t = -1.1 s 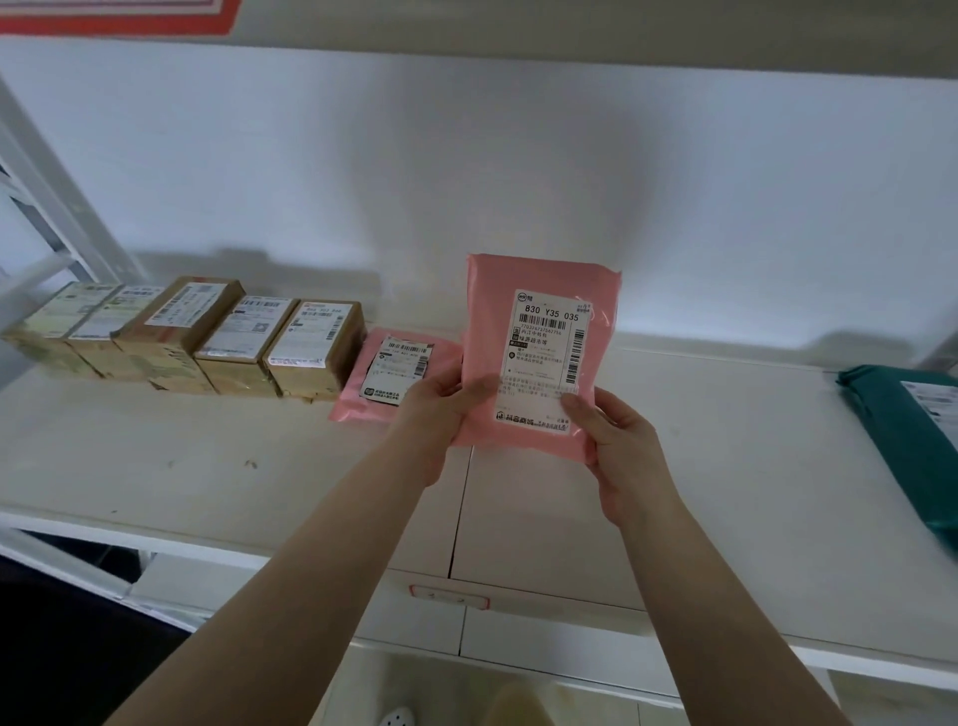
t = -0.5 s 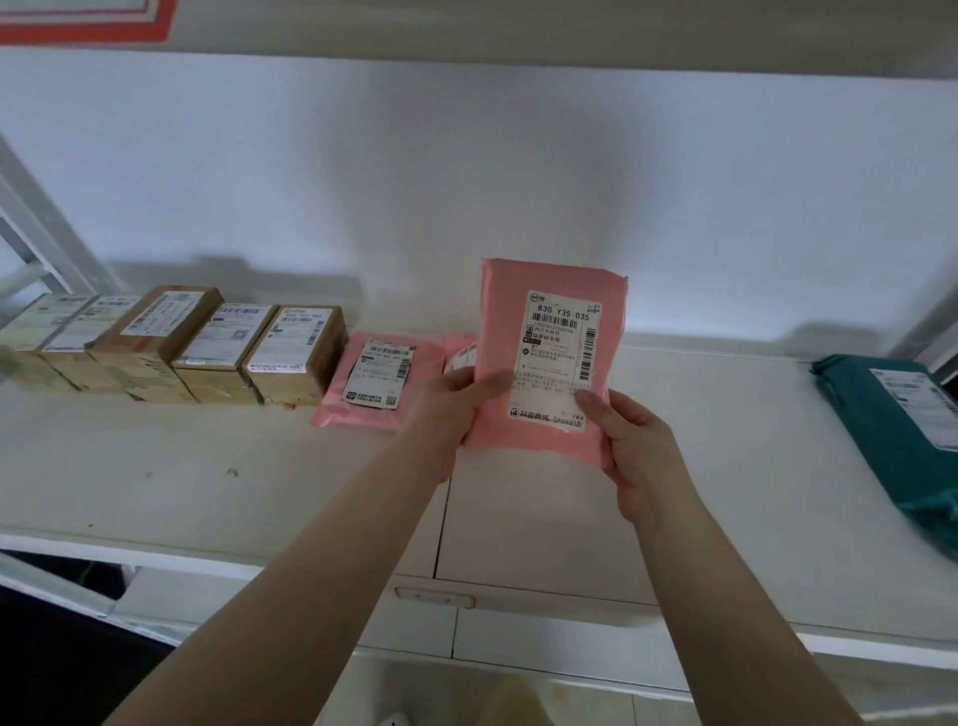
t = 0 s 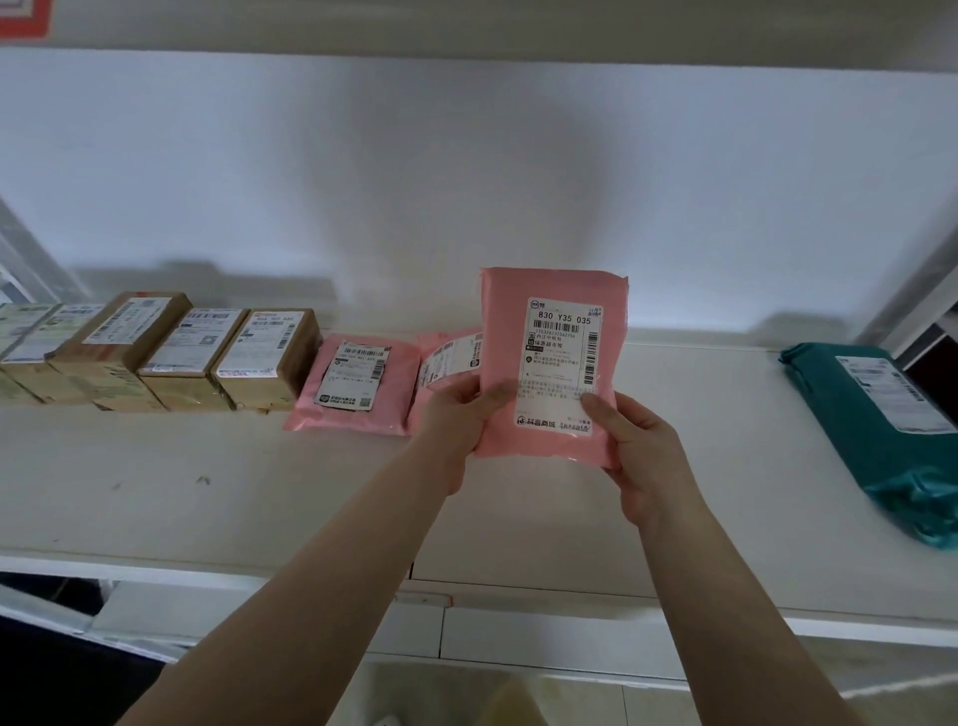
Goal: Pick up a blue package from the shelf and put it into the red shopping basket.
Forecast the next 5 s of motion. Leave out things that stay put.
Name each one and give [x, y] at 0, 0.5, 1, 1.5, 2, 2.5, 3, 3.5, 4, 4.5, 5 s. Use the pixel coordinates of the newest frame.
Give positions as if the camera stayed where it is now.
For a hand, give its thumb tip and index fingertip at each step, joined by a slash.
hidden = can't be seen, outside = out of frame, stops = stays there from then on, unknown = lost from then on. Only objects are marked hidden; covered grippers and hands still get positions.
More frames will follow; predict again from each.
flat pink mailer package: [551, 364] [575, 383] [548, 386] [546, 386] [531, 378] stops
teal blue mailer package: [880, 427] [880, 427] [880, 427] [880, 427] [880, 427] [898, 437] [813, 448] [720, 362] [637, 308] [623, 358] [610, 366]
left hand: [512, 384]/[510, 377] [548, 414]/[547, 436] [541, 406]/[538, 428] [548, 414]/[547, 443] [710, 399]/[693, 436] [858, 417]/[828, 452] [813, 428]/[777, 446] [719, 367]/[713, 399] [626, 332]/[600, 339] [601, 384]/[578, 390] [578, 393]/[563, 395]
right hand: [582, 399]/[584, 384] [604, 395]/[608, 395] [571, 399]/[573, 400] [582, 391]/[583, 403] [765, 383]/[769, 401] [943, 433]/outside [849, 462]/[864, 464] [750, 387]/[779, 372] [686, 361]/[675, 366] [658, 397]/[664, 389] [643, 404]/[652, 393]

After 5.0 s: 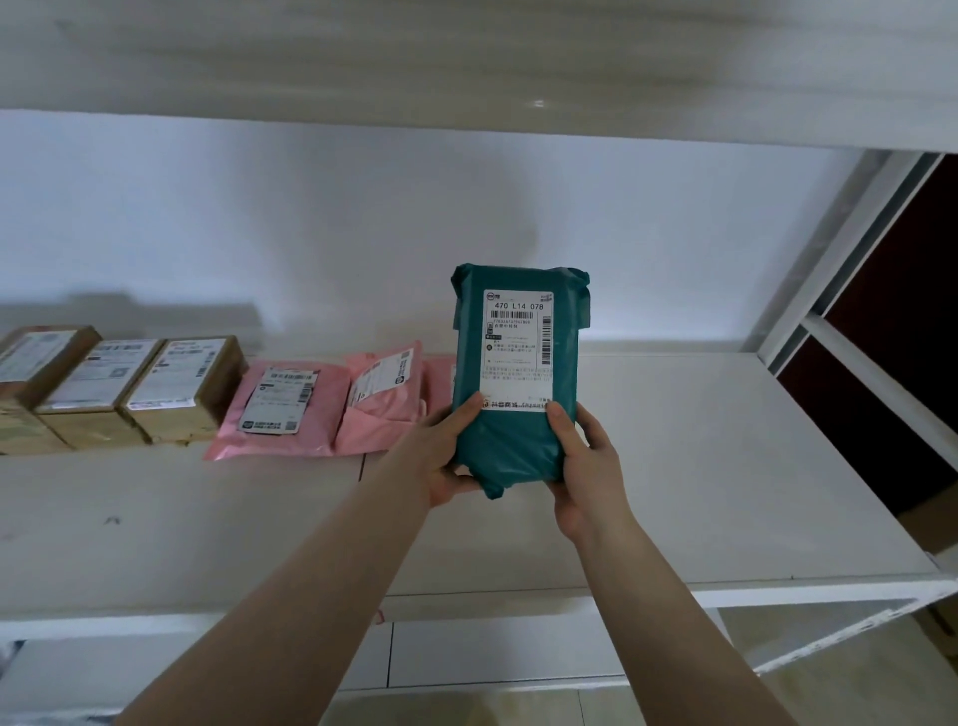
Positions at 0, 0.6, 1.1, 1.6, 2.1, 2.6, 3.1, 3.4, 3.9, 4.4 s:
teal blue mailer package: [518, 374] [512, 372] [598, 398] outside outside hidden hidden hidden outside outside
left hand: [489, 400]/[479, 404] [485, 401]/[475, 401] [545, 431]/[546, 430] outside outside unknown
right hand: [546, 406]/[558, 397] [542, 404]/[554, 393] [618, 453]/[628, 445] outside unknown

